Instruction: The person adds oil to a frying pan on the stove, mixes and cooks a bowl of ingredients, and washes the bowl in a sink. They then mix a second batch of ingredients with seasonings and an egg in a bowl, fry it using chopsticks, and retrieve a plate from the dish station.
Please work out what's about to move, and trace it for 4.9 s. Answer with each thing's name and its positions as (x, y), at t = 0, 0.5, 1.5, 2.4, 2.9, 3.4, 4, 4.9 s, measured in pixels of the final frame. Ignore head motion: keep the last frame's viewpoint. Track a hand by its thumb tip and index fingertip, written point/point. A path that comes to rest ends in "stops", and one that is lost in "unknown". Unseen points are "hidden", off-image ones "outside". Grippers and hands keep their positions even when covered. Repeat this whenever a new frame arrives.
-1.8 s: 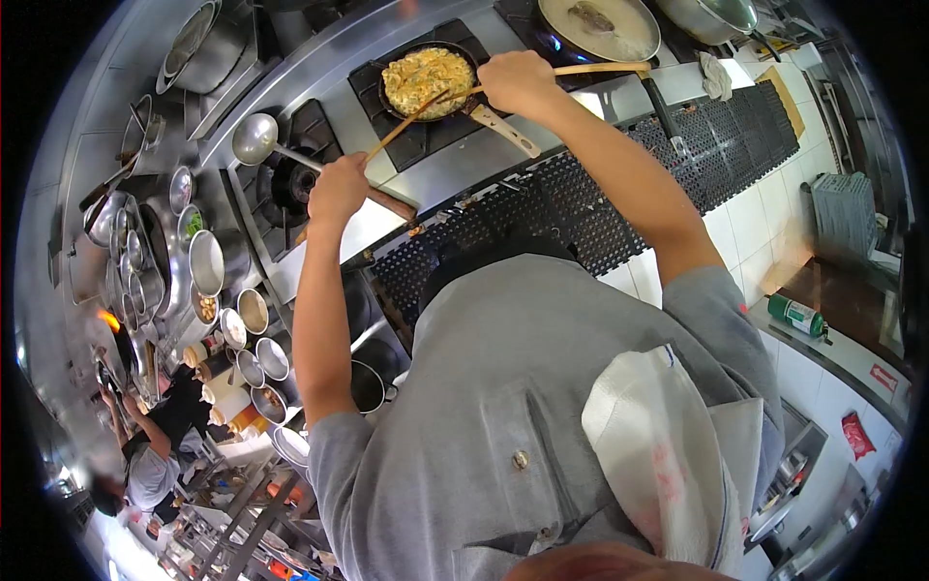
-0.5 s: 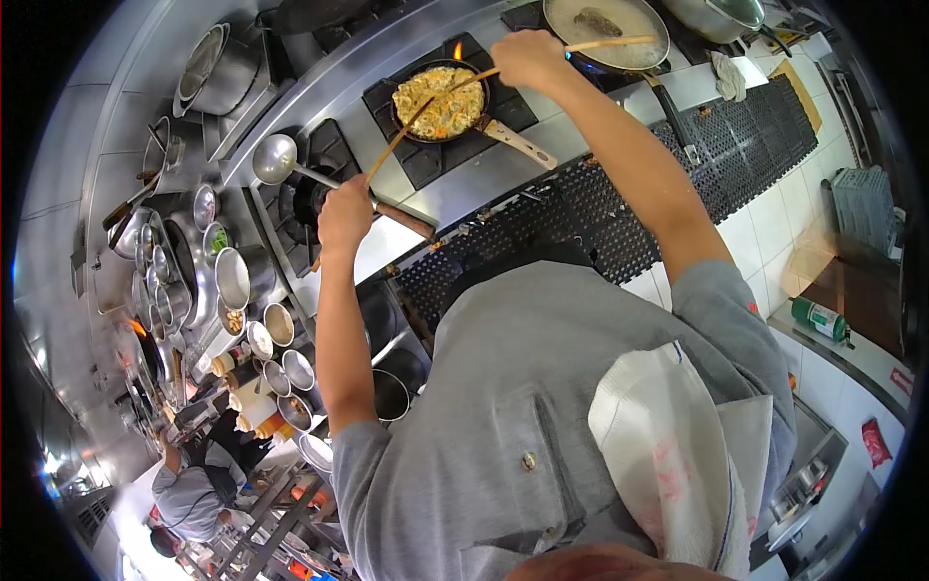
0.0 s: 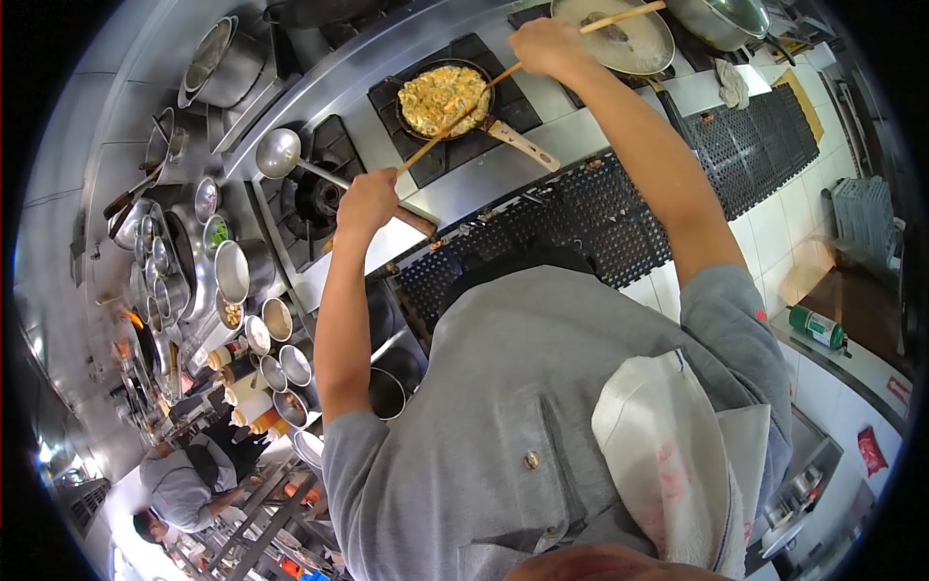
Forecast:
long wooden chopstick: (399, 170) (361, 174) (346, 174) (359, 147) (373, 141) (380, 184) (356, 165) (330, 207)
long wooden chopstick: (560, 41) (532, 53) (543, 82) (560, 63) (559, 74) (574, 75) (529, 80) (341, 168)
left hand: (393, 178)/(392, 181) (361, 188)/(365, 183) (333, 181)/(335, 182) (353, 153)/(357, 147) (369, 150)/(371, 145) (376, 191)/(379, 193) (356, 171)/(359, 172) (351, 211)/(364, 215)
right hand: (536, 56)/(531, 52) (493, 60)/(494, 56) (498, 100)/(499, 95) (513, 71)/(515, 66) (522, 74)/(523, 70) (541, 78)/(542, 73) (502, 80)/(502, 79) (346, 166)/(357, 164)

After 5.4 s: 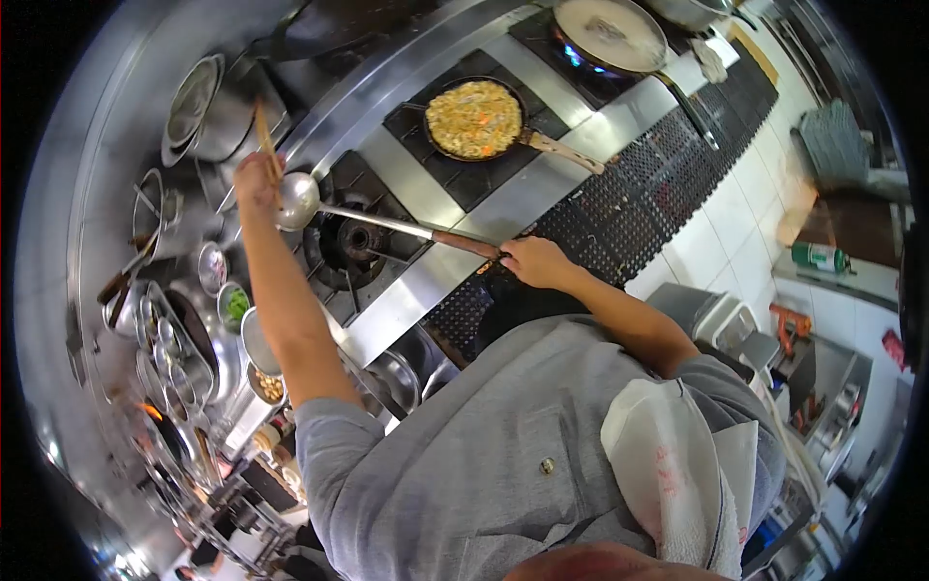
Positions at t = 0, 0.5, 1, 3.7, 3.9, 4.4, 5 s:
long wooden chopstick: (270, 163) (374, 63) hidden hidden hidden hidden hidden
long wooden chopstick: (274, 163) (377, 66) hidden hidden hidden hidden hidden
left hand: (262, 150)/(266, 149) (492, 177)/(475, 171) (754, 138)/(743, 124) unknown
right hand: (506, 262)/(509, 255) (679, 281)/(684, 278) (709, 68)/(711, 52) unknown

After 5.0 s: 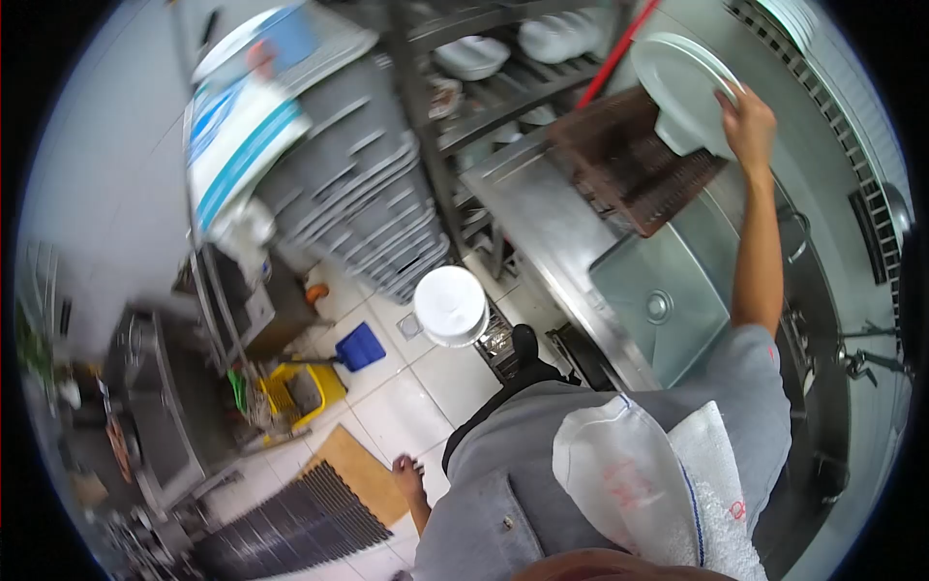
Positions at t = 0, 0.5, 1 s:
white round plate: (688, 99) (290, 550) outside
left hand: (405, 456)/(406, 454) (308, 539)/(308, 518) outside
right hand: (722, 95)/(721, 77) (303, 496)/(299, 483) outside

